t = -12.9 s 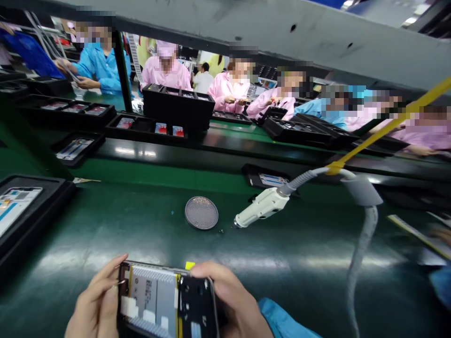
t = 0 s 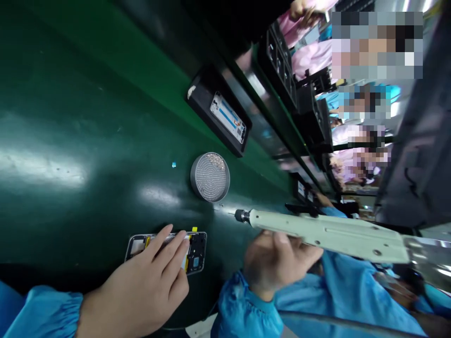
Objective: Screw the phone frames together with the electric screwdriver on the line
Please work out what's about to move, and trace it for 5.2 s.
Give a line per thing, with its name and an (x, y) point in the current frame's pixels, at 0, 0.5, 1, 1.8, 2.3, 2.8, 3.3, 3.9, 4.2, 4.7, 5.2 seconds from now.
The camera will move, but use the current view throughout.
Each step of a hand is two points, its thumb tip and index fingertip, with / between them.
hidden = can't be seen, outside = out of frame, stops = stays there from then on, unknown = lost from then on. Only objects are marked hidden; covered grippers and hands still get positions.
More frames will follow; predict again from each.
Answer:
white electric screwdriver: (328, 235) (333, 223) stops
left hand: (182, 287)/(182, 270) (184, 279)/(182, 267) (184, 278)/(183, 265) (179, 272)/(186, 254) (181, 282)/(184, 259) (175, 271)/(179, 258) (174, 273)/(175, 263) (163, 219)/(173, 218) (163, 219)/(173, 219) (159, 208)/(170, 212) (173, 262)/(182, 260)
right hand: (284, 237)/(310, 225) (202, 232)/(201, 238) (202, 230)/(200, 238) (200, 226)/(198, 236) (197, 230)/(198, 241) (199, 231)/(198, 235) (217, 200)/(217, 205) (201, 162)/(201, 166) (205, 158)/(201, 165) (233, 214)/(223, 217) (204, 263)/(194, 260)

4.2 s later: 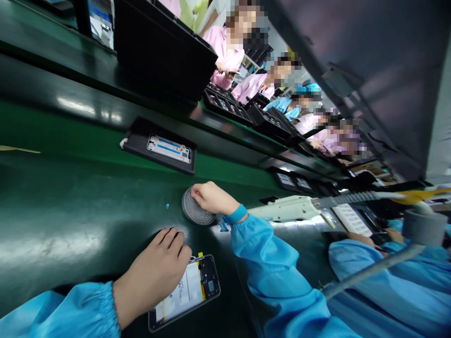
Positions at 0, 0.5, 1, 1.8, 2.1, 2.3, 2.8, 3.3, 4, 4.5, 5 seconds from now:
open phone body with white battery: (183, 292) (183, 292) (191, 286) (188, 286) (189, 286) (190, 286) (190, 286) stops
left hand: (174, 254)/(183, 252) (169, 245)/(179, 246) (190, 287)/(199, 285) (180, 286)/(185, 278) (184, 285)/(187, 272) (184, 284)/(187, 272) (187, 287)/(190, 263) (188, 285)/(191, 265) (183, 287)/(194, 268) (186, 285)/(195, 269) (185, 290)/(194, 269)
right hand: (193, 193)/(193, 199) (224, 230)/(220, 236) (216, 281)/(207, 280) (206, 261)/(203, 262) (207, 263)/(202, 263) (209, 263)/(203, 263) (208, 259)/(203, 264) (206, 257)/(206, 263) (206, 260)/(208, 267) stops

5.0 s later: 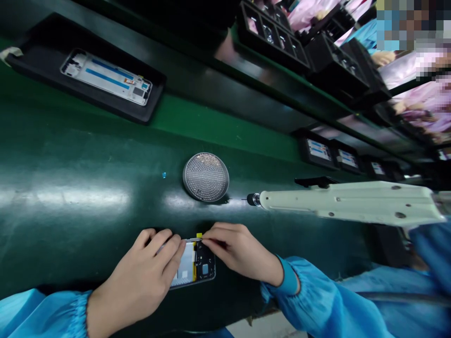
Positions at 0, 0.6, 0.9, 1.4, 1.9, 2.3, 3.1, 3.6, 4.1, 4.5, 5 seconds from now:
open phone body with white battery: (179, 264) (179, 263) (179, 264) (180, 262) (175, 262) (171, 259) (173, 238) stops
white electric screwdriver: (349, 203) (349, 203) (349, 203) (349, 203) (349, 203) (348, 201) (271, 122) (262, 124) hidden hidden (307, 230)
black tray holding a silver phone frame: (90, 70) (90, 70) (90, 70) (90, 70) (90, 70) (90, 70) (90, 70) (90, 70) (91, 127) (91, 155) (108, 180)
left hand: (172, 263)/(186, 244) (173, 261)/(186, 242) (169, 259)/(181, 245) (171, 257)/(184, 242) (170, 268)/(176, 244) (174, 283)/(185, 256) (185, 256)/(186, 230) (103, 142)/(115, 128) unknown
right hand: (204, 239)/(201, 243) (199, 239)/(210, 239) (198, 239)/(210, 239) (200, 240)/(208, 240) (262, 216)/(274, 211) (289, 186)/(294, 162) (225, 129)/(226, 117) (222, 134)/(227, 127) (333, 165)/(331, 128) (340, 232)/(341, 189) (245, 221)/(243, 196)

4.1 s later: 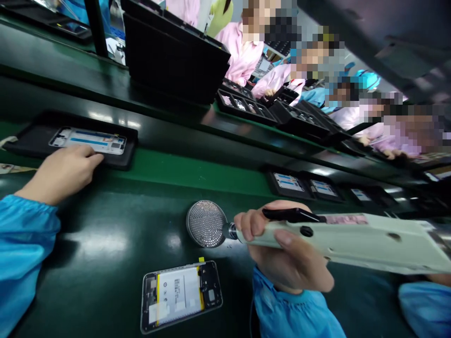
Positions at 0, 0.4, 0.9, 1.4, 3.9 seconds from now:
open phone body with white battery: (181, 295) (181, 295) (182, 292) (183, 293) (192, 310)
white electric screwdriver: (338, 240) (356, 302) (281, 283) (268, 275) (242, 262)
black tray holding a silver phone frame: (106, 185) (115, 212) (122, 230) stops
right hand: (287, 231)/(279, 206) (303, 284)/(293, 250) (243, 274)/(238, 251) (236, 269)/(233, 247) (236, 245)/(228, 259)

